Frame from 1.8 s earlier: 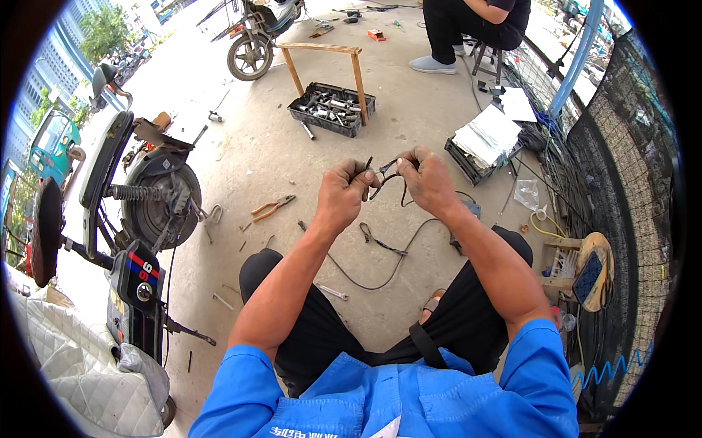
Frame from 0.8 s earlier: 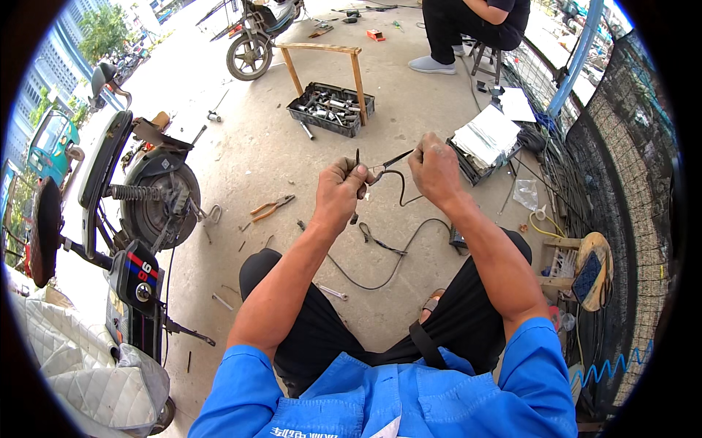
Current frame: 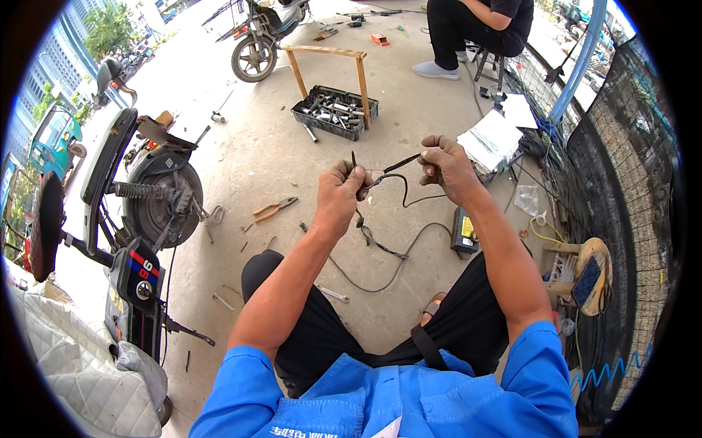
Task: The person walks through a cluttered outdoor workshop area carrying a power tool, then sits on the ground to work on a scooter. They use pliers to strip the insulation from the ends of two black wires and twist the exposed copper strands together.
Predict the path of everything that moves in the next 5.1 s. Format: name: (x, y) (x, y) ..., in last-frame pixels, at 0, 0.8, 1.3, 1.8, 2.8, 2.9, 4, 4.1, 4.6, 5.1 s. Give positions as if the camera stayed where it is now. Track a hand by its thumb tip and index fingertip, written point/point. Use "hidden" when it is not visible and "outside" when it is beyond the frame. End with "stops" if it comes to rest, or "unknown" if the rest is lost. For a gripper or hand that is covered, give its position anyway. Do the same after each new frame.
short black cable with plug: (358, 197) (365, 203) (370, 205) (334, 207) (344, 206) (345, 207) (358, 211) (358, 211) (360, 216) (353, 197)
long black charger cable: (405, 183) (405, 197) (409, 190) (392, 187) (396, 193) (397, 193) (410, 209) (408, 209) (398, 207) (408, 202)
small black wire scrap: (403, 162) (394, 175) (411, 168) (496, 144) (439, 153) (438, 157) (435, 244) stops
left hand: (362, 165)/(366, 178) (371, 170)/(375, 181) (381, 176)/(383, 188) (330, 166)/(333, 175) (348, 169)/(352, 183) (349, 169)/(353, 184) (366, 175)/(369, 188) (366, 174)/(370, 187) (355, 168)/(358, 178) (342, 161)/(352, 170)
right hand: (426, 151)/(419, 151) (396, 160)/(393, 174) (422, 140)/(424, 155) (502, 120)/(495, 131) (446, 157)/(449, 145) (454, 156)/(449, 139) (383, 185)/(376, 193) (385, 184)/(377, 193) (390, 182)/(386, 196) (393, 174)/(386, 177)

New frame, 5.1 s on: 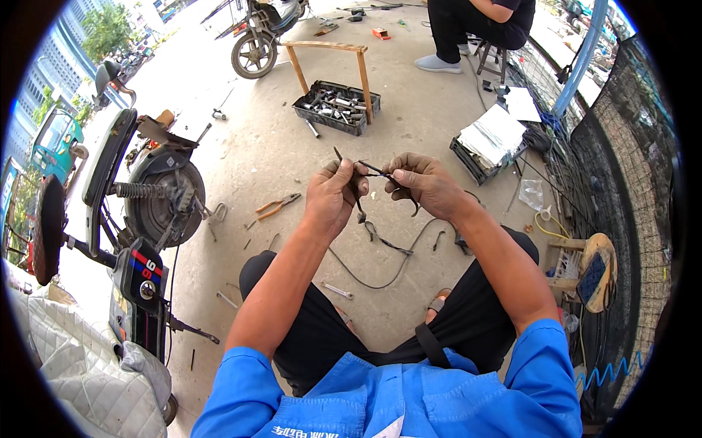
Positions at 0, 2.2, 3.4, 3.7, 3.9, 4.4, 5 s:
short black cable with plug: (355, 194) (384, 199) (385, 225) (384, 229) (379, 225) (380, 220) (379, 219)
left hand: (344, 158)/(355, 166) (375, 179)/(378, 176) (382, 194)/(389, 197) (382, 196)/(390, 200) (382, 194)/(387, 198) (381, 191)/(384, 193) (377, 187)/(380, 193)
right hand: (396, 170)/(389, 172) (394, 170)/(397, 168) (401, 189)/(404, 185) (402, 195)/(406, 189) (399, 195)/(401, 187) (393, 186)/(400, 193) (396, 190)/(397, 187)

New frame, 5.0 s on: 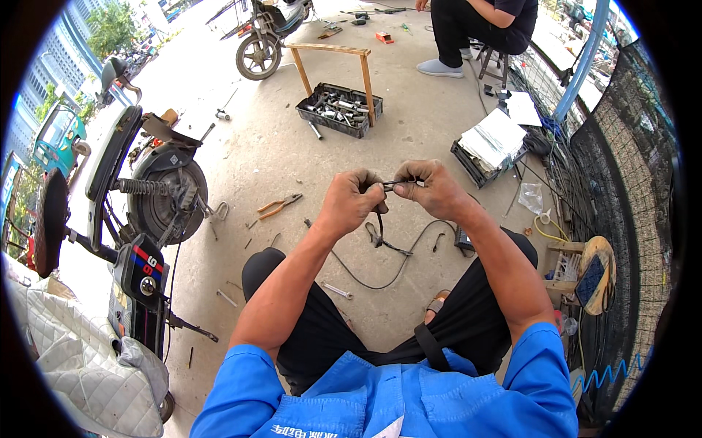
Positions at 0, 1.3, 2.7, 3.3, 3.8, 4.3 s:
short black cable with plug: (380, 218) (369, 224) (371, 215) (373, 194) (365, 197) (361, 215)
long black charger cable: (417, 192) (414, 188) (419, 207) (423, 210) (420, 207) (412, 188)
left hand: (378, 187)/(381, 192) (378, 187)/(379, 195) (387, 199)/(382, 191) (387, 194)/(388, 179) (383, 181)/(379, 180) (367, 166)/(369, 175)
right hand: (397, 190)/(398, 187) (395, 190)/(395, 183) (393, 177)/(400, 189) (399, 173)/(404, 191) (395, 176)/(396, 189) (391, 182)/(389, 178)

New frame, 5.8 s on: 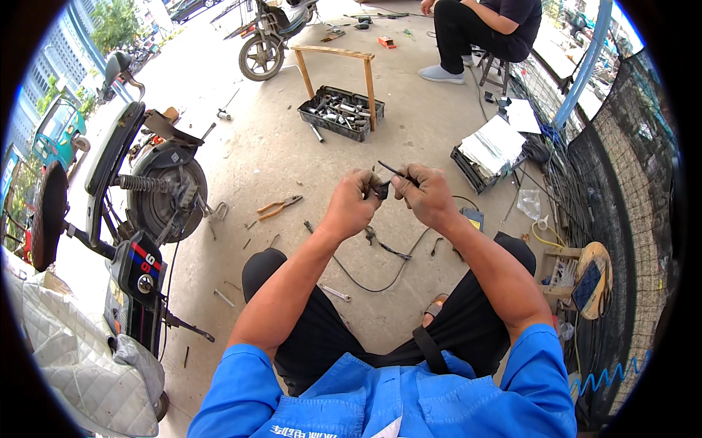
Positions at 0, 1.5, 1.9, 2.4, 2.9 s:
short black cable with plug: (371, 197) (350, 207) (352, 199) (356, 223) (353, 214)
long black charger cable: (417, 193) (406, 202) (403, 205) (402, 205) (414, 214)
left hand: (376, 196)/(378, 189) (358, 164)/(359, 171) (362, 165)/(358, 170) (375, 179)/(365, 180) (366, 186)/(360, 166)
right hand: (396, 180)/(400, 185) (388, 195)/(388, 190) (385, 200)/(386, 193) (386, 201)/(382, 192) (390, 203)/(391, 207)

